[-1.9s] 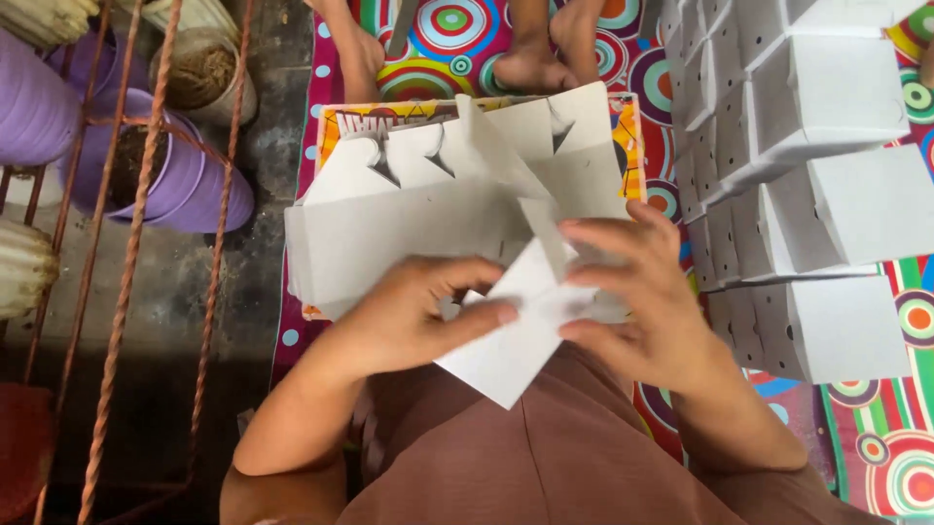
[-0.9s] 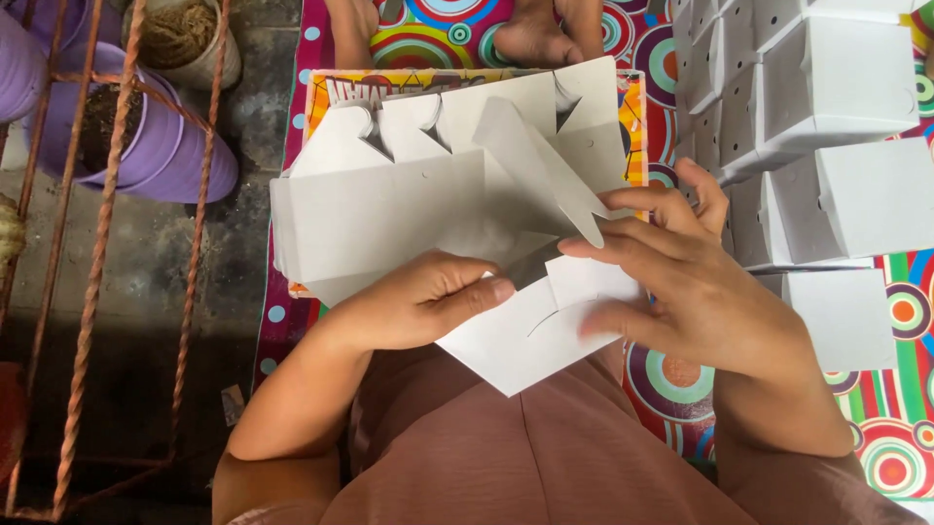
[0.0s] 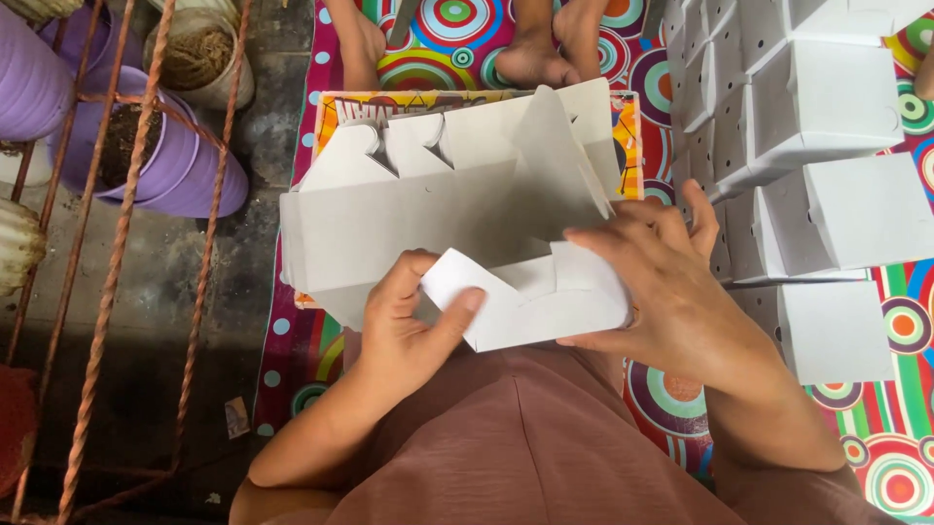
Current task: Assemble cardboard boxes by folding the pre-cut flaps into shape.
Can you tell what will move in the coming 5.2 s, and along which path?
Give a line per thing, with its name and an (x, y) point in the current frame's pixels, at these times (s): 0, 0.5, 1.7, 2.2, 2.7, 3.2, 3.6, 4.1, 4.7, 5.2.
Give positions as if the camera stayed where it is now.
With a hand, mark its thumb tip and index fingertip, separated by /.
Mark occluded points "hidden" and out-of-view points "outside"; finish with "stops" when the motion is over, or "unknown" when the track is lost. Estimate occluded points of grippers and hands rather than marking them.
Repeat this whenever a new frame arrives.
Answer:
white cardboard box: (537, 262) (545, 267) (547, 270) (550, 267) (567, 253) (519, 216) (532, 217) (518, 225) (533, 243) (535, 251)
left hand: (474, 292)/(455, 284) (517, 299)/(492, 265) (534, 284)/(536, 232) (530, 272)/(537, 232) (479, 247)/(453, 181) (405, 246)/(500, 209) (439, 229)/(517, 229) (458, 234)/(528, 235) (461, 235)/(546, 246) (544, 346)/(434, 202)
right hand: (560, 346)/(573, 235) (590, 260)/(590, 265) (536, 348)/(555, 254) (539, 351)/(569, 254) (554, 336)/(618, 248) (629, 335)/(613, 339) (611, 271)/(645, 225) (551, 289)/(599, 263) (547, 326)/(595, 207) (687, 340)/(667, 236)

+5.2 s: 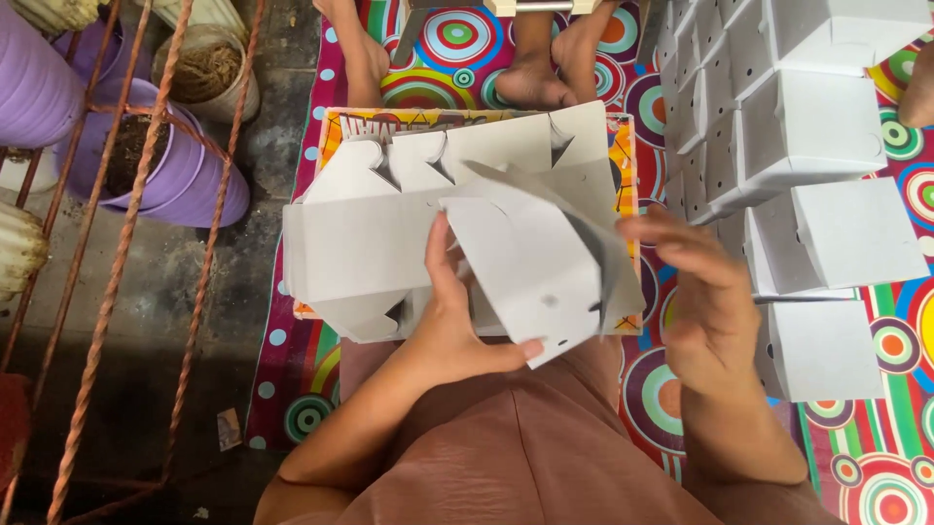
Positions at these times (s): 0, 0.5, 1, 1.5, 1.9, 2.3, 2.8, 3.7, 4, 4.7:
white cardboard box: (533, 262) (528, 265) (532, 272) (532, 275) (525, 257) (530, 250) (578, 238) (880, 338) (873, 333) (850, 318)
white cardboard box: (387, 241) (387, 241) (387, 241) (387, 241) (387, 241) (387, 241) (387, 241) (387, 241) (387, 241) (555, 218)
left hand: (541, 356)/(436, 213) (543, 351)/(474, 238) (543, 355)/(485, 257) (531, 364)/(465, 209) (503, 298)/(459, 220) (525, 320)/(469, 222) (564, 343)/(504, 229) (541, 322)/(541, 292) (543, 309)/(543, 298) (537, 320)/(537, 313)
right hand: (679, 349)/(660, 248) (613, 240)/(583, 241) (613, 256)/(605, 209) (582, 364)/(579, 225) (545, 297)/(599, 201) (526, 306)/(603, 199) (543, 321)/(627, 202) (849, 328)/outside unknown

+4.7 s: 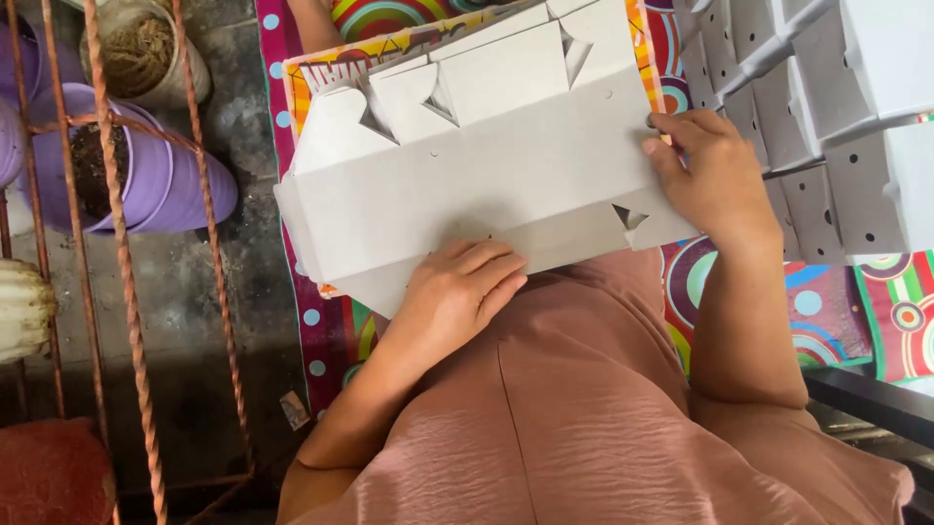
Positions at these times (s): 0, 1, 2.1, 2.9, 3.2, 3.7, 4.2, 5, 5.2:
white cardboard box: (482, 178) (478, 183) (451, 187) (471, 164) (495, 170) (514, 199) (499, 263) (517, 221) (500, 222)
left hand: (519, 270)/(519, 262) (479, 222)/(476, 219) (436, 311)/(418, 287) (509, 233)/(516, 215) (530, 264)/(526, 234) (427, 256)/(428, 219) (427, 202)/(422, 150) (464, 173)/(390, 54) (436, 227)/(412, 119)
right hand: (657, 144)/(656, 117) (717, 199)/(689, 168) (620, 197)/(645, 168) (576, 223)/(582, 217) (556, 240)/(561, 234) (746, 194)/(737, 111) (637, 242)/(626, 237) (588, 205)/(596, 180) (558, 199)/(566, 156)

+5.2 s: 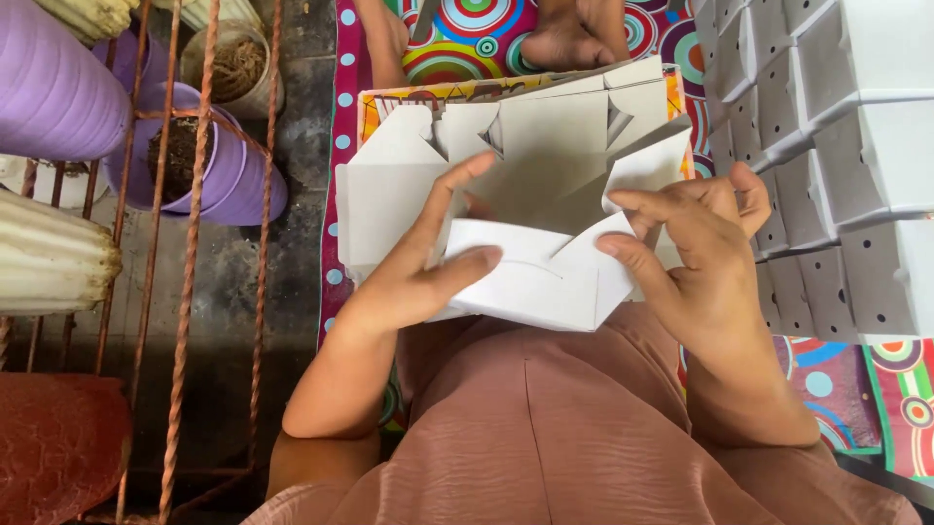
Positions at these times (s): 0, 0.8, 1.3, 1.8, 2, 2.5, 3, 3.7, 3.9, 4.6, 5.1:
white cardboard box: (555, 248) (559, 270) (560, 265) (556, 293) (555, 321) (569, 325) (566, 325) (552, 291) (551, 293) (589, 266) (515, 228)
left hand: (494, 247)/(488, 155) (505, 268)/(522, 196) (491, 273)/(507, 207) (456, 384)/(524, 271) (517, 274)/(548, 301) (557, 322)/(584, 292) (566, 322)/(593, 271) (504, 300)/(490, 293) (513, 298)/(490, 286) (438, 281)/(397, 200) (387, 255)/(502, 192)
right hand: (603, 238)/(614, 202) (576, 292)/(593, 249) (618, 274)/(636, 262) (603, 306)/(616, 294) (594, 328)/(612, 305) (593, 304)/(614, 271) (617, 299)/(584, 312) (563, 376)/(575, 278) (558, 373)/(570, 281) (587, 358)/(653, 287) (559, 337)/(626, 315)

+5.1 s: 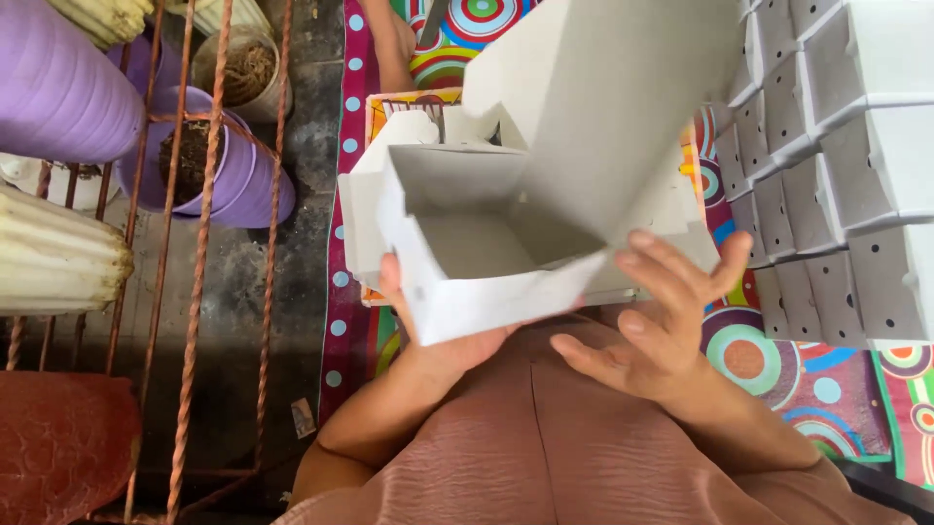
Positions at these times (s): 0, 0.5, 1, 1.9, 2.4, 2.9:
white cardboard box: (518, 233) (521, 220) (499, 228) (522, 259) (531, 265) (519, 267)
left hand: (391, 258)/(506, 197) (399, 223)/(494, 203) (425, 249)/(493, 202) (529, 339)/(449, 234) (542, 337)/(466, 238) (512, 331)/(437, 204)
right hand: (561, 342)/(629, 321) (633, 255)/(651, 204) (543, 303)/(577, 261) (600, 227)/(558, 228) (599, 234)/(585, 194) (569, 339)/(550, 210)

